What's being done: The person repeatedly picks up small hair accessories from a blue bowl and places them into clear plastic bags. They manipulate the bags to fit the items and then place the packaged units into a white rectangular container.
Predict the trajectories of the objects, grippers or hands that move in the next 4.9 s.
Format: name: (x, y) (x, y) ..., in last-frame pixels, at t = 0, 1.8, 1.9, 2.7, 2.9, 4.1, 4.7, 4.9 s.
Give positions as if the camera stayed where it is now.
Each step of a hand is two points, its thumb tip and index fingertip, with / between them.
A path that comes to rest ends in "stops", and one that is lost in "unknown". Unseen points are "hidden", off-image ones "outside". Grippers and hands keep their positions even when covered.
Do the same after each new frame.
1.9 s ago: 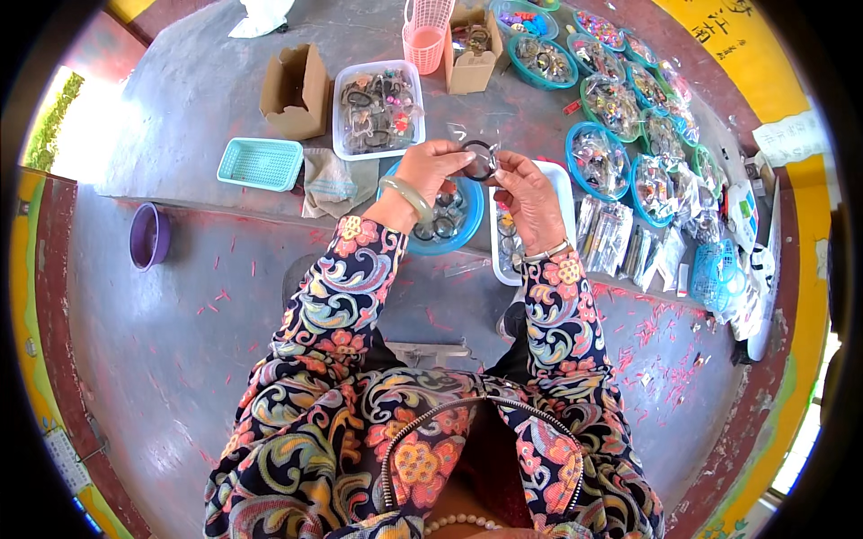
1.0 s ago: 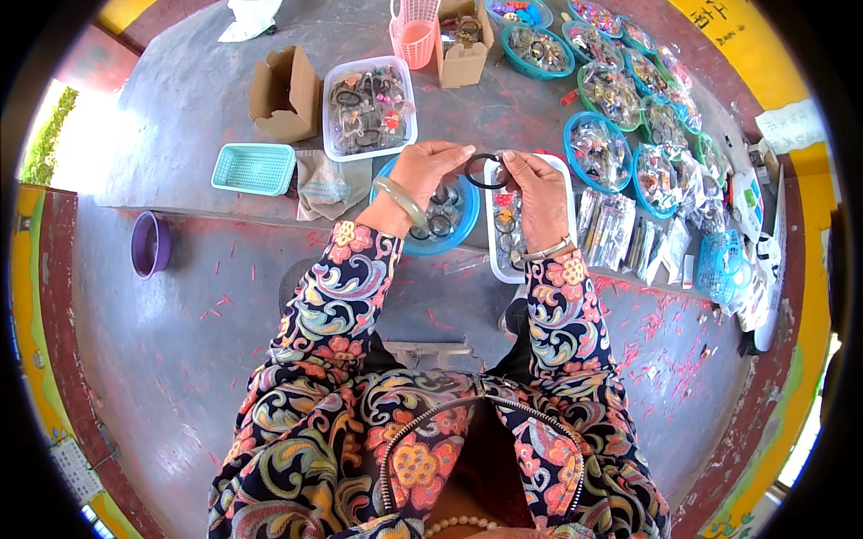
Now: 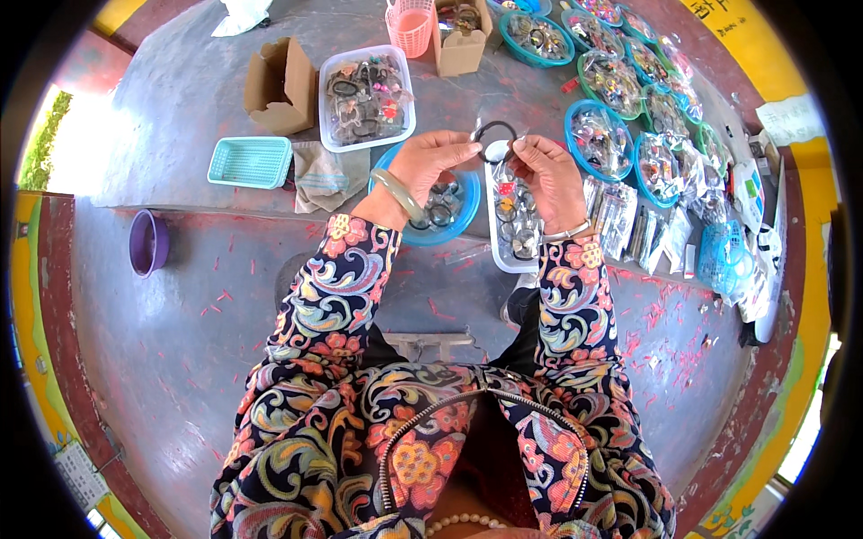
black hair tie in clear bag: (495, 141) (480, 150) (483, 151) (509, 135) (531, 158) (515, 171) stops
left hand: (469, 145)/(475, 148) (461, 138)/(469, 147) (463, 140)/(470, 148) (458, 135)/(468, 138) (446, 132)/(458, 137) (338, 95)/(353, 96) (372, 97)/(385, 103) (374, 97)/(389, 103)
right hand: (521, 143)/(517, 145) (499, 146)/(495, 148) (500, 148)/(496, 150) (536, 150)/(532, 151) (548, 162)/(546, 163) (442, 191)/(444, 179) stops

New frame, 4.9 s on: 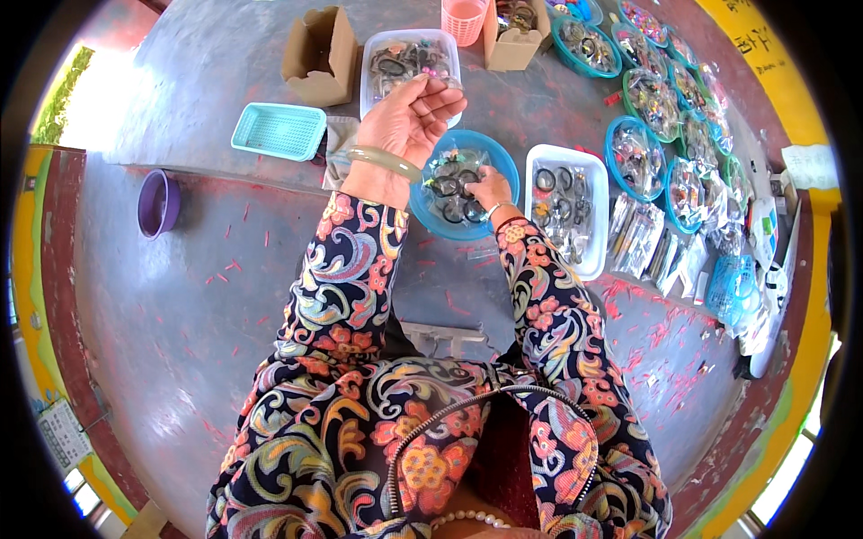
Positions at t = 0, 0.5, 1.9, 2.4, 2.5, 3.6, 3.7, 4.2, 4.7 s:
bagged black hair tie with bead: (468, 182) (477, 180) (556, 141) (542, 137) (543, 136) (547, 136) (549, 138) (563, 168) (557, 162)
left hand: (420, 77)/(436, 86) (433, 80)/(450, 87) (521, 145)/(519, 145) (520, 156)/(520, 142) (521, 156)/(522, 141) (525, 156)/(524, 145) (527, 161)/(526, 152) (528, 184)/(527, 180) (513, 137)/(514, 138)
right hand: (468, 186)/(478, 174) (487, 174)/(489, 174) (550, 161)/(547, 161) (548, 156)/(543, 156) (546, 159)/(540, 159) (549, 158)/(546, 157) (553, 153)/(550, 153) (567, 153)/(561, 154) (556, 160)/(551, 159)

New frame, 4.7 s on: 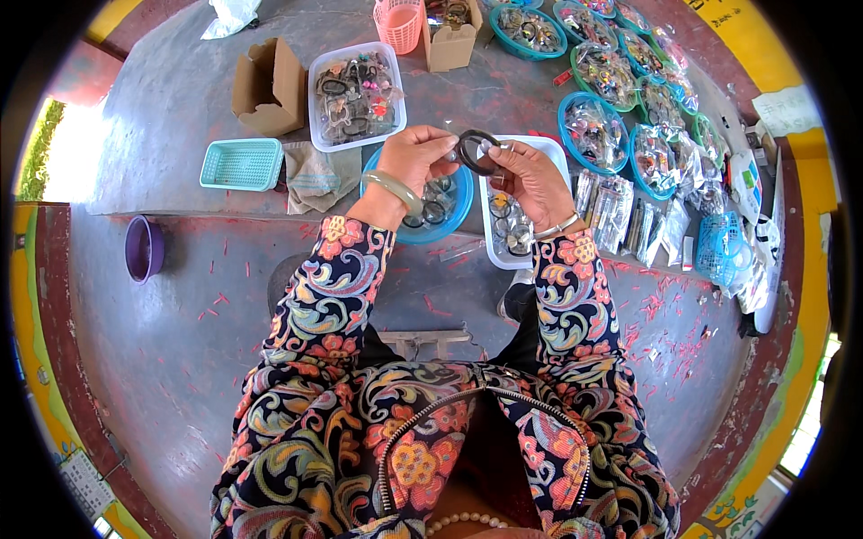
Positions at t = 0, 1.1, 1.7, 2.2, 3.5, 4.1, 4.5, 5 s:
bagged black hair tie with bead: (479, 152) (478, 173) (479, 178) (556, 205) hidden (523, 235) (523, 235) hidden
bagged black hair tie with colorful charms: hidden hidden hidden hidden (443, 180) (443, 180) (425, 175) (449, 133)
left hand: (452, 137)/(454, 138) (461, 141)/(461, 145) (465, 146)/(468, 148) (453, 136)/(463, 145) (318, 80)/(332, 90) (347, 89)/(361, 101) (352, 90)/(363, 101) (417, 115)/(421, 119)
right hand: (497, 151)/(493, 152) (492, 151)/(487, 151) (501, 149)/(495, 150) (564, 186)/(563, 189) (452, 202)/(451, 198) (419, 203)/(419, 196) (428, 175)/(430, 168) (475, 146)/(462, 144)

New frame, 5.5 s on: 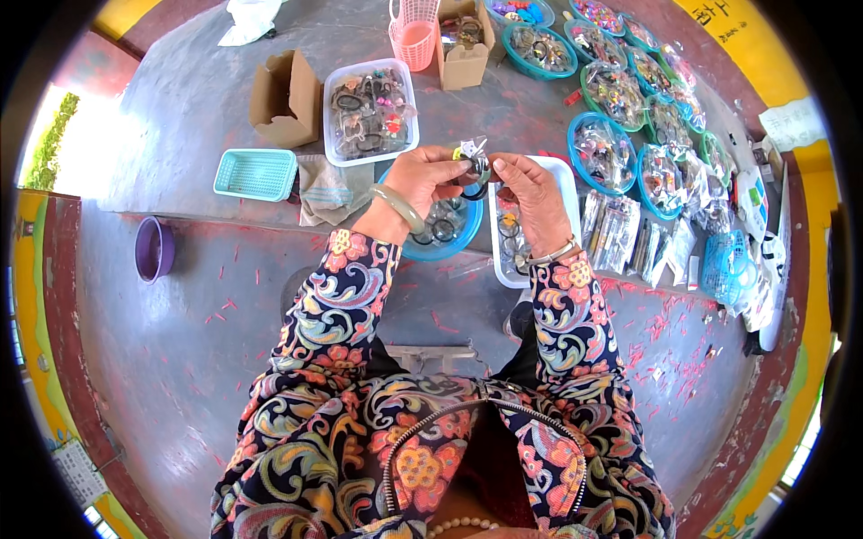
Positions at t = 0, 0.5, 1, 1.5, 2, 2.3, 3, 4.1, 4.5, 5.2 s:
bagged black hair tie with colorful charms: (473, 170) (477, 186) (477, 187) (477, 183) (478, 191) (471, 178) (468, 172) (500, 171) (503, 187) (492, 165)
left hand: (464, 161)/(468, 161) (475, 165)/(483, 170) (472, 162)/(480, 169) (474, 172)/(479, 172) (485, 180)/(485, 178) (472, 157)/(470, 164) (472, 171)/(468, 157) (473, 159)/(480, 159) (493, 182)/(494, 180) (478, 160)/(482, 165)
right hand: (502, 164)/(491, 161) (497, 169)/(493, 164) (496, 170)/(493, 168) (497, 168)/(496, 168) (497, 169)/(491, 172) (492, 171)/(488, 172) (488, 176)/(488, 174) (522, 155)/(516, 151) (509, 161)/(501, 163) (507, 158)/(503, 166)

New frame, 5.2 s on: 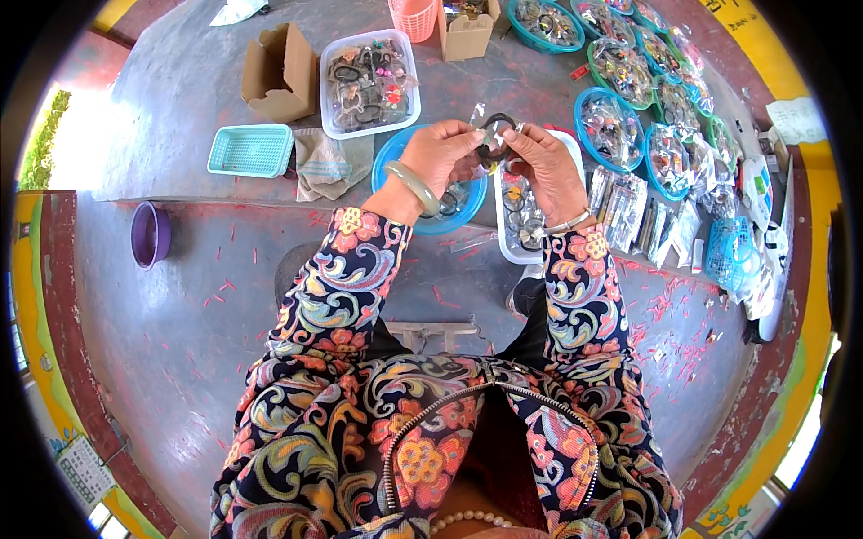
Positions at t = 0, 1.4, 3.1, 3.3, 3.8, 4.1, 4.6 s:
bagged black hair tie with colorful charms: (496, 137) (496, 151) (517, 203) stops
left hand: (479, 132)/(484, 138) (485, 137)/(491, 140) (473, 128)/(481, 132) (475, 119)/(484, 125) (353, 69)/(373, 77) (380, 75)/(397, 86) (390, 80)/(406, 90)
right hand: (512, 130)/(507, 140) (515, 131)/(506, 130) (539, 199)/(540, 204) (546, 195)/(548, 203) (458, 189)/(459, 183) stops

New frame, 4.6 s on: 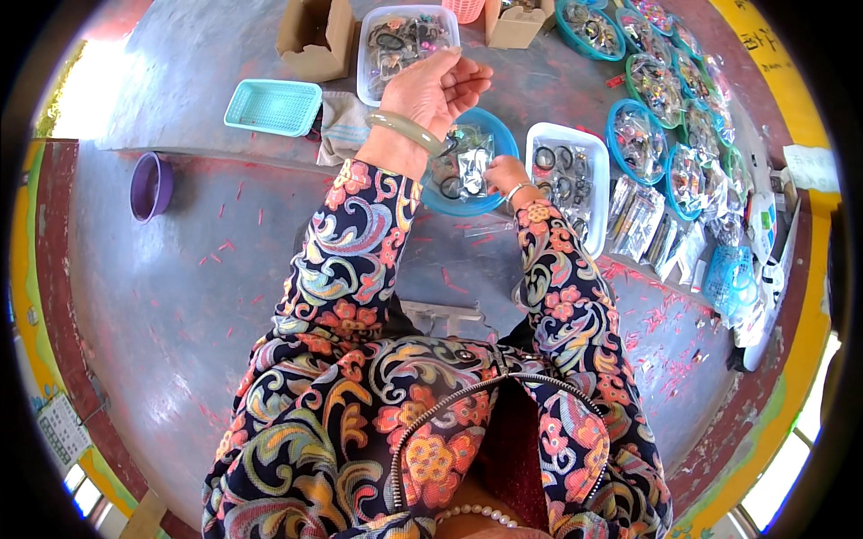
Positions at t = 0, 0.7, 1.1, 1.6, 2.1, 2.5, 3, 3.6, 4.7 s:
bagged brown hair tie with round ornaments: (473, 170) (545, 119) (566, 112) (550, 119) (542, 124) (537, 129) (533, 124) (538, 123) (541, 111)
thin black hair tie in clear bag: hidden (516, 130) (490, 160) hidden hidden hidden hidden hidden hidden
left hand: (452, 53)/(466, 67) (507, 103)/(514, 105) (493, 80)/(498, 112) (524, 130)/(527, 138) (515, 116)/(519, 124) (519, 119)/(522, 125) (513, 111)/(514, 124) (512, 116)/(516, 124) (524, 120)/(522, 126)
right hand: (484, 174)/(486, 173) (546, 133)/(543, 131) (586, 125)/(577, 125) (569, 124)/(564, 133) (552, 137)/(553, 134) (547, 141)/(549, 137) (555, 131)/(552, 127) (559, 126)/(553, 126) (562, 124)/(560, 119)

